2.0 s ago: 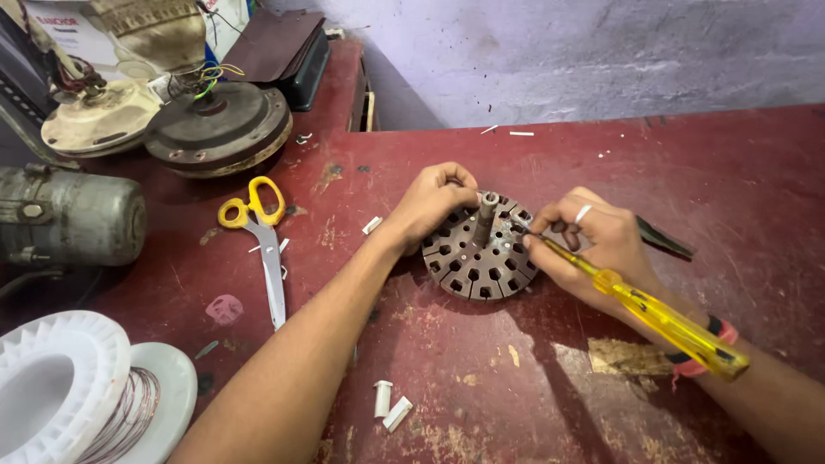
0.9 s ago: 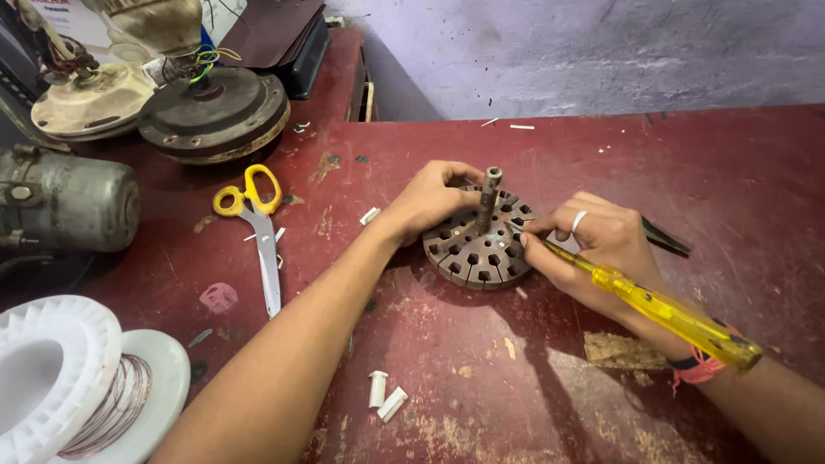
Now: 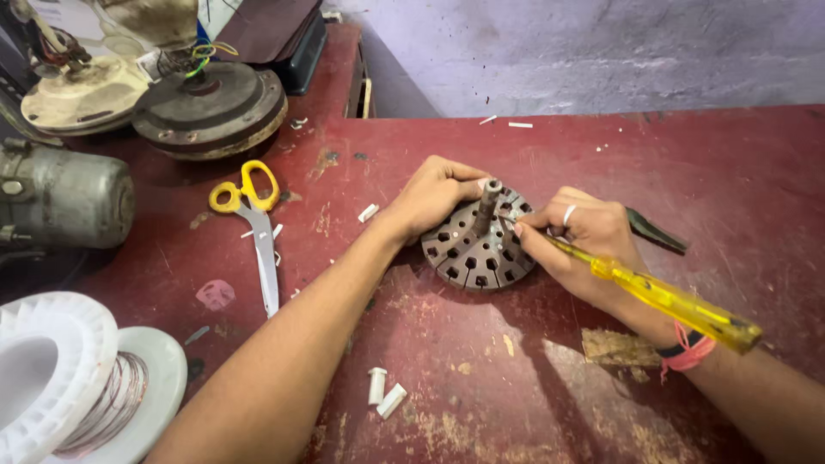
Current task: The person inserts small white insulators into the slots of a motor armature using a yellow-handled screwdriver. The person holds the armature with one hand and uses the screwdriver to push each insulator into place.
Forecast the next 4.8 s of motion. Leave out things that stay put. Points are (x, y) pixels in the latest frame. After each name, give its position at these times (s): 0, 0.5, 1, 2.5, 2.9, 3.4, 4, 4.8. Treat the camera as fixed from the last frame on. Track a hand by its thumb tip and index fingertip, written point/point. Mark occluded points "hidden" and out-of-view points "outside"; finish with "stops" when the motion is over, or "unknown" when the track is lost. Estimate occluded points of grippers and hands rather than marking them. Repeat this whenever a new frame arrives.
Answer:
yellow-handled screwdriver: (623, 276) (632, 290) (610, 264) (635, 281) (611, 266) (633, 272) (630, 274) (637, 282)

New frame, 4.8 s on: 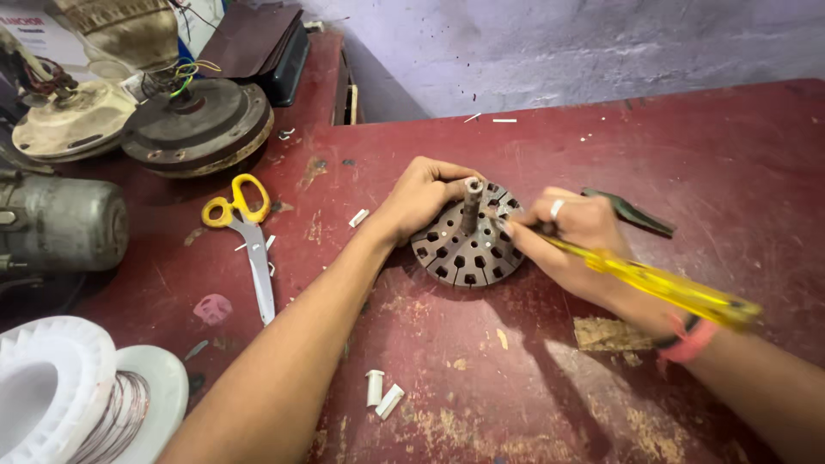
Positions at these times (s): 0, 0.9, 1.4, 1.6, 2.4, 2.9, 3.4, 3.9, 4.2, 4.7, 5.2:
yellow-handled screwdriver: (619, 268) (618, 276) (595, 256) (619, 273) (687, 236) (626, 263) (631, 252) (624, 255) (607, 266) (594, 273) (615, 271)
left hand: (472, 186)/(485, 182) (474, 185)/(485, 181) (472, 185)/(486, 182) (474, 184)/(486, 180) (471, 182)/(483, 180) (471, 175)/(484, 178) (472, 173)/(473, 187) (467, 182)/(473, 164) (479, 196)/(479, 197) (473, 190)/(481, 191) (473, 189)/(483, 189)
right hand: (506, 222)/(512, 222) (507, 225)/(514, 224) (507, 216)/(508, 215) (504, 222)/(510, 222) (581, 174)/(582, 177) (534, 197)/(532, 180) (529, 211)/(516, 196) (519, 228)/(518, 215) (509, 230)/(510, 218) (507, 224)/(511, 221) (511, 228)/(516, 229)

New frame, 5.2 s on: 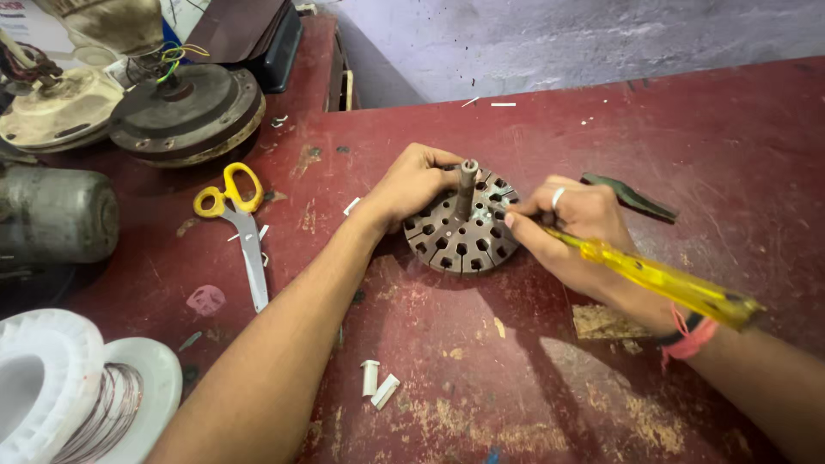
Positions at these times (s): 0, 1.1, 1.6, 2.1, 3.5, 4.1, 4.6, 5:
yellow-handled screwdriver: (615, 259) (614, 266) (626, 265) (639, 236) (657, 182) (622, 252) (613, 227) (618, 220)
right hand: (510, 216)/(515, 217) (508, 216)/(514, 216) (510, 221)/(515, 220) (521, 218)/(524, 221) (532, 202)/(534, 207) (511, 213)/(527, 219) (503, 205)/(512, 213) (505, 210)/(515, 220)

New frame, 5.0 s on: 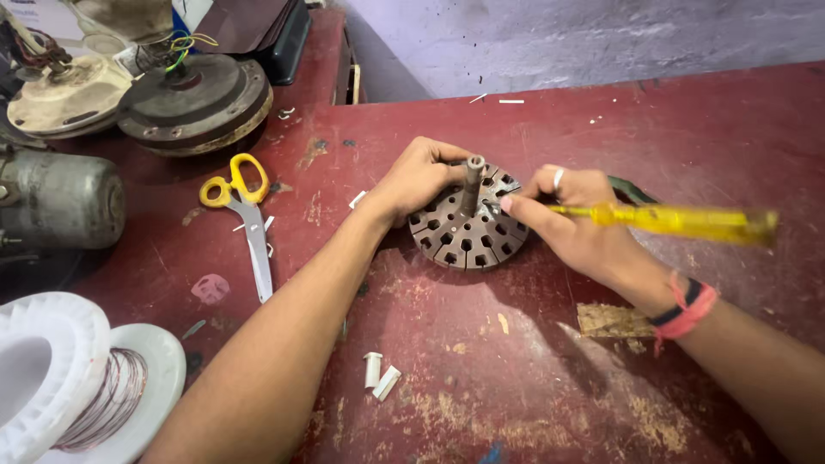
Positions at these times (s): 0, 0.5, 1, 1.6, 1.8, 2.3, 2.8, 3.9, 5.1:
yellow-handled screwdriver: (627, 217) (625, 239) (628, 255) (604, 272) (596, 262) (624, 263) (609, 253) (624, 272) (608, 233)
right hand: (511, 205)/(520, 215) (509, 210)/(505, 202) (511, 210)/(514, 203) (507, 213)/(520, 215) (505, 206)/(521, 209) (514, 210)/(525, 218) (513, 209)/(519, 210) (506, 217)/(522, 214) (501, 204)/(511, 201)

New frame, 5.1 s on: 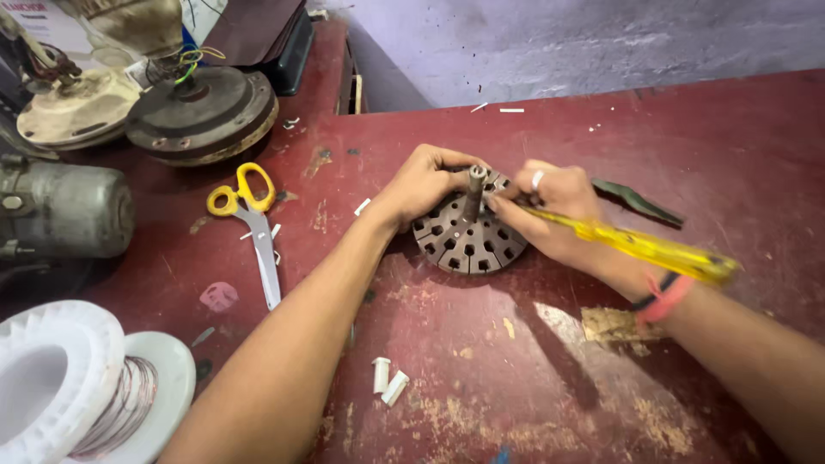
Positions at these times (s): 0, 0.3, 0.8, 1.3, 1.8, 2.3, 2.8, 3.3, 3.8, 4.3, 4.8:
yellow-handled screwdriver: (607, 236) (619, 240) (616, 257) (654, 272) (667, 214) (664, 229) (660, 238) (629, 258) (613, 279) (610, 280) (620, 266)
right hand: (502, 208)/(512, 206) (507, 210)/(513, 207) (507, 213)/(515, 214) (529, 217)/(536, 219) (540, 201)/(537, 184) (536, 212)/(533, 203) (544, 198)/(545, 193) (520, 219)/(529, 219) (510, 225)/(522, 227) (506, 237)/(512, 229) (516, 210)/(522, 215)

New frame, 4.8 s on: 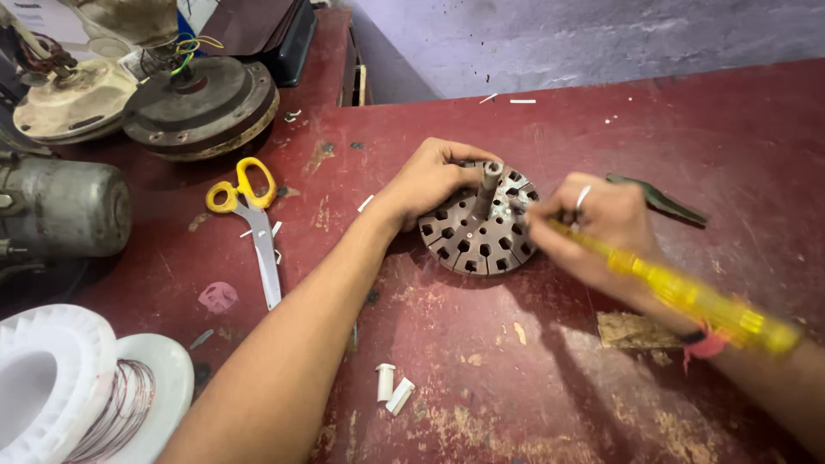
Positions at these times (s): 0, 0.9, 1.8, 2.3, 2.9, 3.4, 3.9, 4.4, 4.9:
yellow-handled screwdriver: (642, 271) (635, 273) (638, 262) (668, 260) (662, 252) (637, 255) (640, 269) (623, 262) (638, 271)
right hand: (530, 211)/(536, 215) (527, 227)/(526, 225) (526, 214)/(526, 219) (539, 220)/(542, 216) (530, 215)/(534, 213) (528, 218)/(532, 212) (528, 218)/(532, 213) (524, 215)/(526, 207) (523, 212)/(531, 212)

